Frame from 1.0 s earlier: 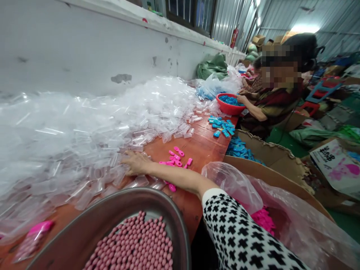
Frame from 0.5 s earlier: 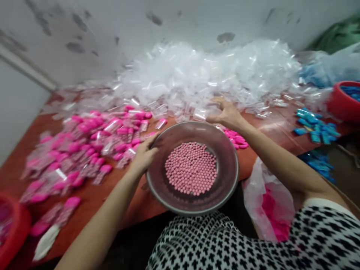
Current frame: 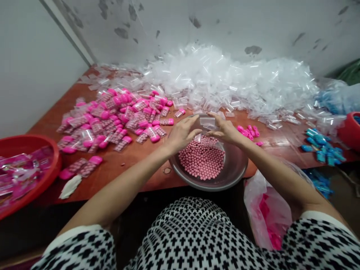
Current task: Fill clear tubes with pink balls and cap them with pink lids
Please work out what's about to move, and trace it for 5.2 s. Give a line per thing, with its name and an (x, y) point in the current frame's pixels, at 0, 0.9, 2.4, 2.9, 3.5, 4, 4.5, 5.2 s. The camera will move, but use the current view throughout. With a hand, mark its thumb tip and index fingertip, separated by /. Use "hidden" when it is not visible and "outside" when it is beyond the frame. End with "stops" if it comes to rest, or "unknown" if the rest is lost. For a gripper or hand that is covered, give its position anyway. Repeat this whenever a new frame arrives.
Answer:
clear plastic tube: (207, 121) (219, 127) hidden (200, 146) (206, 144) (208, 138) (206, 140) (205, 142)
clear plastic tube: hidden (201, 117) (220, 142) stops
left hand: (200, 130)/(202, 117) (197, 121)/(196, 116) (190, 131)/(192, 129) (198, 139)/(201, 133) (208, 146)/(209, 142) (212, 142)/(208, 138) (210, 143)/(206, 138) (208, 144)/(206, 139)
right hand: (205, 135)/(205, 114) (220, 125)/(219, 126) (198, 158)/(199, 160) (202, 155)/(198, 142) (209, 149)/(206, 143) (269, 133)/(265, 131) (259, 144)/(258, 144) (257, 149)/(257, 149)

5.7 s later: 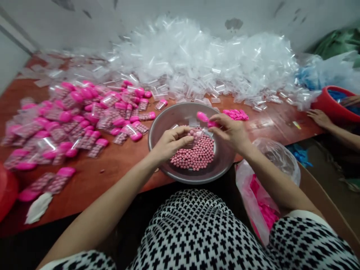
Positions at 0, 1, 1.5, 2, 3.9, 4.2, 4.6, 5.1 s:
clear plastic tube: (195, 136) (186, 138) (187, 136) (186, 133) hidden hidden hidden hidden
pink lid: (204, 119) (192, 133) (192, 132) (188, 123) hidden hidden hidden hidden
clear plastic tube: hidden hidden hidden hidden hidden hidden (219, 104) (207, 116)
left hand: (197, 138)/(196, 134) (190, 140)/(196, 141) (193, 141)/(195, 144) (185, 132)/(187, 130) (163, 128)/(167, 122) (162, 129)/(167, 125) (163, 129)/(167, 126) (164, 130)/(169, 126)
right hand: (211, 129)/(211, 123) (196, 142)/(191, 137) (192, 142)/(180, 124) (186, 144)/(184, 114) unknown

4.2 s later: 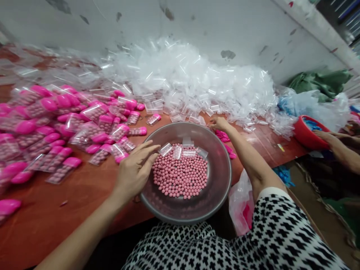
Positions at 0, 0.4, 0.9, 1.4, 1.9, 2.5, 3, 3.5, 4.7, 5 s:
clear plastic tube: hidden (215, 124) (204, 137) (182, 166) (188, 165) (189, 161) (190, 161) (197, 166) (193, 170) (191, 170)
pink lid: hidden hidden hidden hidden hidden (231, 154) (226, 158) (209, 163) (204, 167) (201, 168)
left hand: (157, 153)/(162, 147) (157, 153)/(162, 149) (158, 154)/(164, 149) (171, 161)/(175, 147) (195, 170)/(193, 161) (192, 163)/(187, 157) (194, 165)/(189, 159) (198, 173)/(197, 164) (194, 171)/(199, 166) (191, 169)/(198, 165)
right hand: (210, 125)/(211, 123) (214, 126)/(213, 122) (178, 179)/(179, 178) (185, 176)/(178, 159) (195, 167)/(188, 161) (228, 153)/(224, 151) (225, 159)/(225, 157) (211, 172)/(209, 156) (210, 170)/(200, 159) (202, 169)/(192, 167)

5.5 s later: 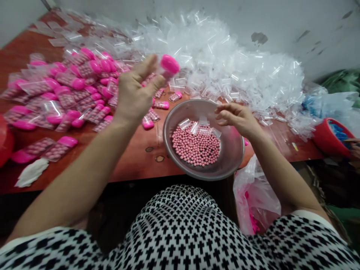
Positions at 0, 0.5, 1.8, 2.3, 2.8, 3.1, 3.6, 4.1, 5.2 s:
clear plastic tube: (205, 131) (205, 127) hidden (197, 134) (207, 133) (208, 138) (206, 139) (208, 132) (212, 136)
pink lid: hidden hidden hidden hidden hidden hidden hidden (240, 133) (221, 128)
left hand: (173, 84)/(165, 64) (184, 124)/(187, 117) (194, 127)/(195, 122) (191, 127)/(196, 119) (210, 139)/(211, 136) (212, 143)/(211, 140) (211, 144)/(208, 139) (212, 136)/(206, 131) (217, 142)/(214, 137)
right hand: (218, 114)/(214, 110) (204, 134)/(203, 129) (204, 145)/(201, 146) (199, 146)/(196, 133) (210, 144)/(208, 129) (212, 145)/(212, 141) (209, 145)/(209, 144) (241, 129)/(238, 130) (226, 141)/(223, 132)

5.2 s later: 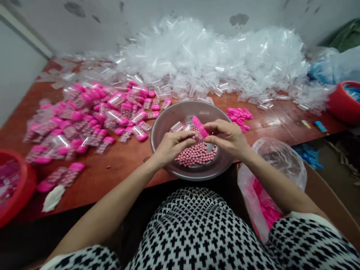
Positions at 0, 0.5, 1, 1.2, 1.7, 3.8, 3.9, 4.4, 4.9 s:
clear plastic tube: (196, 136) (193, 132) (188, 133) (190, 138) (191, 135) hidden hidden hidden hidden
pink lid: (200, 127) (211, 118) (193, 127) (195, 135) (195, 127) hidden hidden hidden hidden
clear plastic tube: (187, 130) (187, 130) (187, 130) (187, 130) (187, 130) (187, 130) (187, 130) (188, 125) (193, 134)
left hand: (200, 141)/(200, 136) (191, 136)/(195, 130) (192, 138)/(197, 133) (191, 141)/(197, 141) (190, 137)/(197, 131) (144, 111)/(139, 99) (162, 124)/(162, 114) (170, 130)/(172, 122) (189, 133)/(190, 133)
right hand: (208, 139)/(204, 130) (207, 134)/(207, 125) (197, 139)/(195, 133) (197, 143)/(196, 142) (196, 139)/(197, 131) (200, 130)/(196, 126) (191, 131)/(185, 129) (186, 129)/(186, 123) (192, 142)/(188, 129)

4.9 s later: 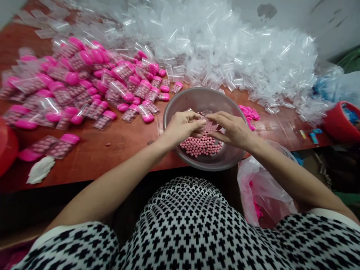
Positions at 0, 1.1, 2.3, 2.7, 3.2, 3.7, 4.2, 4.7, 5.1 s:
clear plastic tube: (208, 124) (204, 121) (208, 124) (209, 125) (213, 125) (214, 125) (218, 124) (204, 124) (200, 128)
pink lid: hidden hidden hidden hidden hidden (246, 125) (255, 119) (212, 120) (206, 127)
left hand: (207, 122)/(206, 122) (203, 125)/(209, 119) (214, 124)/(211, 119) (213, 131)/(213, 122) (217, 126)/(212, 120) (220, 128)/(213, 122) (223, 127)/(219, 121) (209, 128)/(212, 123) (205, 129)/(210, 129)
right hand: (207, 133)/(204, 118) (204, 130)/(202, 124) (213, 138)/(213, 142) (218, 116)/(217, 116) (259, 118)/(257, 118) (247, 128)/(246, 125) (253, 122)/(248, 115) (212, 125)/(209, 118) (208, 130)/(203, 126)

